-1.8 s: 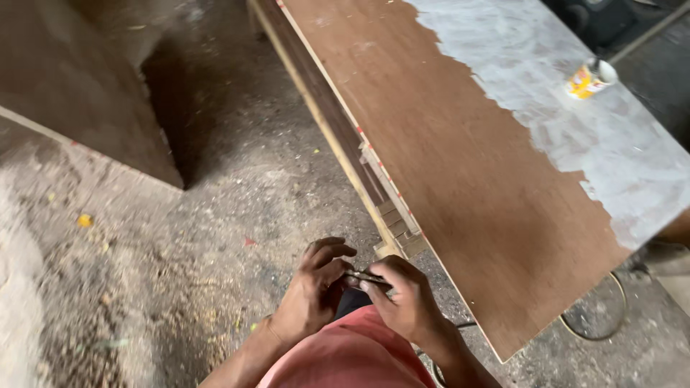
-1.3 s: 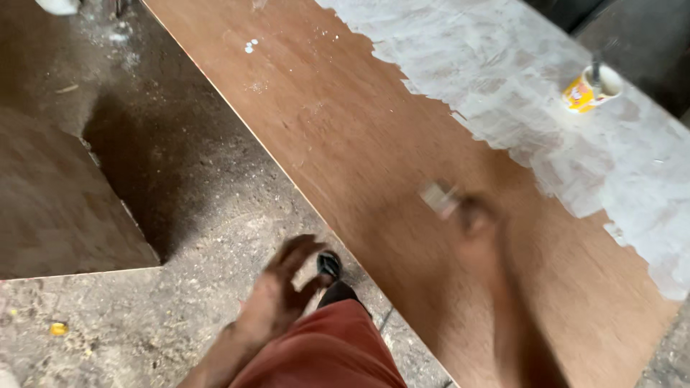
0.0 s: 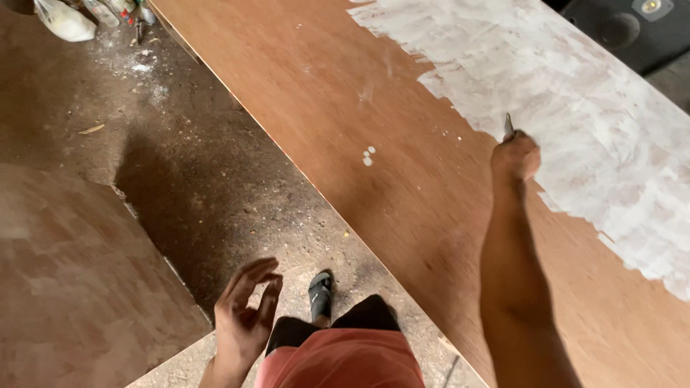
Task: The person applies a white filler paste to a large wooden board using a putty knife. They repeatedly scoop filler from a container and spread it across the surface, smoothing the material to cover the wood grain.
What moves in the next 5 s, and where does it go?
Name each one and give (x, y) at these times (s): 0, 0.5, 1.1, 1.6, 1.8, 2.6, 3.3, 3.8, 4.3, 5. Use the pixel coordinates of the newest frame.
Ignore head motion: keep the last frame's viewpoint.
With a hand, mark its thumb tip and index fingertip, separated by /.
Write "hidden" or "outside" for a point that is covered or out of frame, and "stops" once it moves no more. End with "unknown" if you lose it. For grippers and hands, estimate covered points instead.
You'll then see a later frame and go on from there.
dark flat metal scraper: (509, 128) (413, 131) (530, 364) outside outside outside outside outside outside outside
yellow and white filler cup: outside outside outside outside outside (685, 189) (656, 333) (632, 330) stops
black-handled knife: outside outside outside outside outside outside (656, 316) (626, 304) (626, 304) (622, 318)
left hand: (277, 285)/(274, 264) (234, 273)/(238, 267) (363, 223)/(371, 210) (592, 380)/(589, 338) (644, 347)/(657, 297) (669, 221)/(678, 189) (623, 349)/(665, 321) (502, 311)/(497, 321) outside (559, 357)/(556, 338)
right hand: (462, 155)/(463, 158) (366, 141)/(369, 139) (543, 378)/(536, 371) outside outside outside outside outside outside (663, 334)/(665, 323)

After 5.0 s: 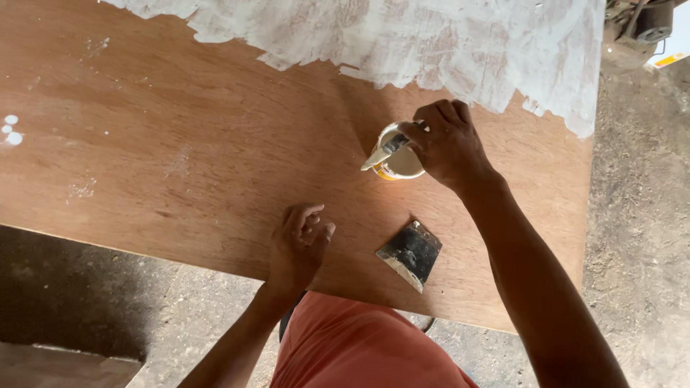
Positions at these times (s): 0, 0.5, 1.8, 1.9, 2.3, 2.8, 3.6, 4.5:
yellow and white filler cup: (397, 154) (397, 154) (412, 156) (413, 159) (415, 157) (412, 157) (410, 157) (423, 166)
black-handled knife: (395, 143) (465, 145) (454, 170) (459, 150) (439, 178) (444, 163) (418, 150) (436, 158)
left hand: (329, 225)/(321, 207) (391, 202)/(358, 149) (421, 182)/(396, 134) (419, 183)/(395, 133) (421, 180)/(394, 132) (416, 183)/(401, 132) (409, 201)/(394, 129) (426, 197)/(411, 137)
right hand: (410, 143)/(404, 131) (479, 155)/(478, 142) (466, 171)/(470, 161) (465, 163)/(470, 155) (451, 176)/(448, 181) (453, 168)/(454, 167) (430, 158)/(430, 151) (446, 168)/(450, 165)

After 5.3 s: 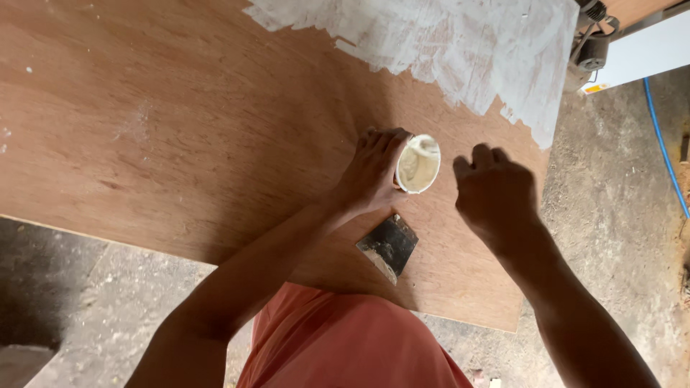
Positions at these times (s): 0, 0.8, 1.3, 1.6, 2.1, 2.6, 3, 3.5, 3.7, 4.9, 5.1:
dark flat metal scraper: (388, 246) (388, 246) (388, 246) (388, 246) (388, 246) (365, 256) (390, 240) (377, 155) (371, 153) (371, 156) (376, 155)
yellow and white filler cup: (416, 164) (410, 160) (412, 160) (406, 156) stops
black-handled knife: (444, 158) (438, 163) (455, 192) (461, 179) (525, 242) (509, 314) (499, 299) (437, 232) (424, 218) (448, 174) (437, 177)
left hand: (410, 194)/(410, 135) (407, 191)/(405, 133) (410, 191)/(405, 134) (406, 184)/(398, 130) (401, 235)/(377, 190) (389, 252)/(377, 245) (395, 249)/(381, 244) (381, 160)/(369, 159) (376, 148)/(365, 146) (373, 140)/(369, 129) (378, 137)/(375, 130)
right hand: (463, 183)/(460, 179) (462, 179)/(450, 172) (489, 209)/(469, 197) (486, 191)/(478, 186) (531, 258)/(531, 247) (513, 333)/(512, 322) (497, 319)/(495, 312) (447, 256)/(451, 242) (432, 238)/(436, 222) (455, 184)/(454, 186) (449, 194)/(446, 186)

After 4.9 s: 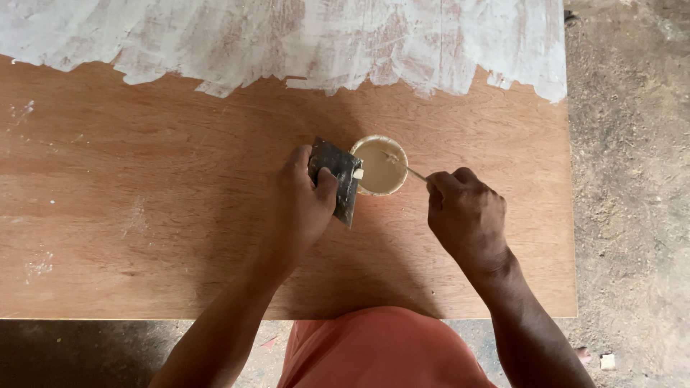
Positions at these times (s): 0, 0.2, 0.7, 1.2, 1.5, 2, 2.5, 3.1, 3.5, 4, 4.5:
dark flat metal scraper: (336, 181) (342, 179) (340, 178) (339, 182) (307, 177) (298, 174) (300, 160) (303, 153) (307, 160) (319, 161) (323, 227)
black-handled knife: (420, 177) (408, 184) (402, 183) (442, 170) (414, 174) (388, 179) (393, 159) (400, 162) (405, 174) (401, 170) (414, 160)
left hand: (323, 171)/(319, 160) (327, 167)/(326, 159) (324, 167)/(324, 157) (317, 173)/(316, 150) (285, 177)/(284, 152) (278, 168)/(283, 173) (278, 167)/(293, 166) (280, 163)/(295, 161) (285, 168)/(301, 172) (297, 168)/(311, 168) (304, 222)/(305, 229)
right hand: (431, 185)/(431, 188) (425, 198)/(420, 191) (419, 195)/(419, 189) (471, 175)/(474, 176) (443, 185)/(436, 177) (408, 181)/(403, 170) (413, 159)/(413, 158) (421, 173)/(418, 173) (414, 175)/(411, 170) (420, 173)/(421, 177) (435, 169)/(432, 172)

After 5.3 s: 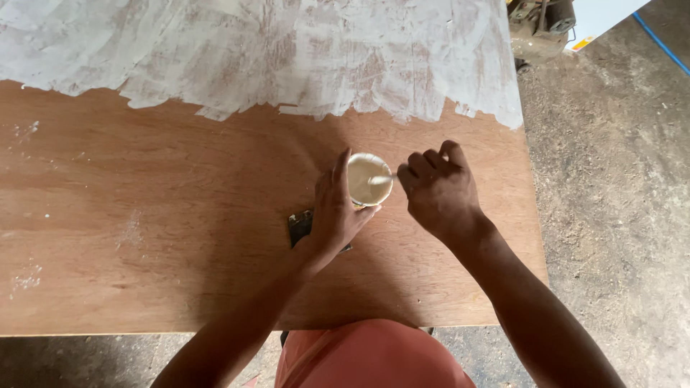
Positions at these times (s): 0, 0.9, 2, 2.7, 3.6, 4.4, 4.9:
dark flat metal scraper: (308, 228) (308, 228) (308, 228) (308, 228) (308, 228) (324, 246) (483, 274)
yellow and white filler cup: (367, 180) (410, 193) (437, 177) (424, 181) (331, 137) (315, 139) (315, 139)
black-handled knife: (390, 178) (431, 201) (487, 174) (502, 201) (470, 191) (336, 136) (336, 136)
left hand: (380, 207)/(345, 150) (413, 221)/(416, 163) (446, 200)/(449, 137) (431, 204)/(428, 138) (347, 153)/(306, 99) (269, 193)/(249, 173) (471, 293)/(465, 274)
right hand: (411, 193)/(405, 183) (454, 198)/(452, 206) (511, 186)/(509, 187) (510, 218)/(511, 206) (456, 196)/(451, 177) (330, 256)/(320, 209) (478, 265)/(479, 254)

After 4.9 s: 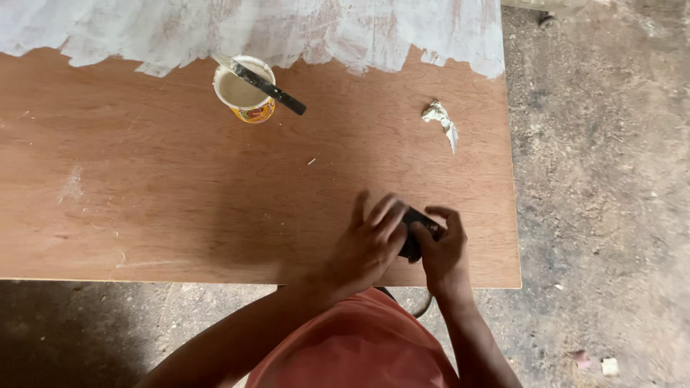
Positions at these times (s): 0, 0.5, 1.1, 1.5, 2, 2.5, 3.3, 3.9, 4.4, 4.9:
dark flat metal scraper: (418, 232) (420, 220) (434, 119) (436, 74) (431, 81) (398, 134) (353, 218) (432, 201) (448, 53) (432, 119)
left hand: (402, 251)/(395, 230) (360, 216)/(358, 197) (225, 143)/(210, 135) (222, 144)/(212, 139) (229, 144)/(213, 139) (229, 143)/(212, 136) (227, 137)/(213, 129) (258, 158)/(234, 144) (265, 160)/(245, 150) (267, 158)/(244, 147)
right hand: (417, 223)/(424, 213) (429, 225)/(432, 221) (443, 130)/(438, 121) (447, 83)/(436, 78) (439, 82)/(433, 84) (417, 112)/(401, 107) (358, 226)/(344, 211) (428, 204)/(421, 197) (462, 51)/(459, 48) (444, 121)/(430, 117)

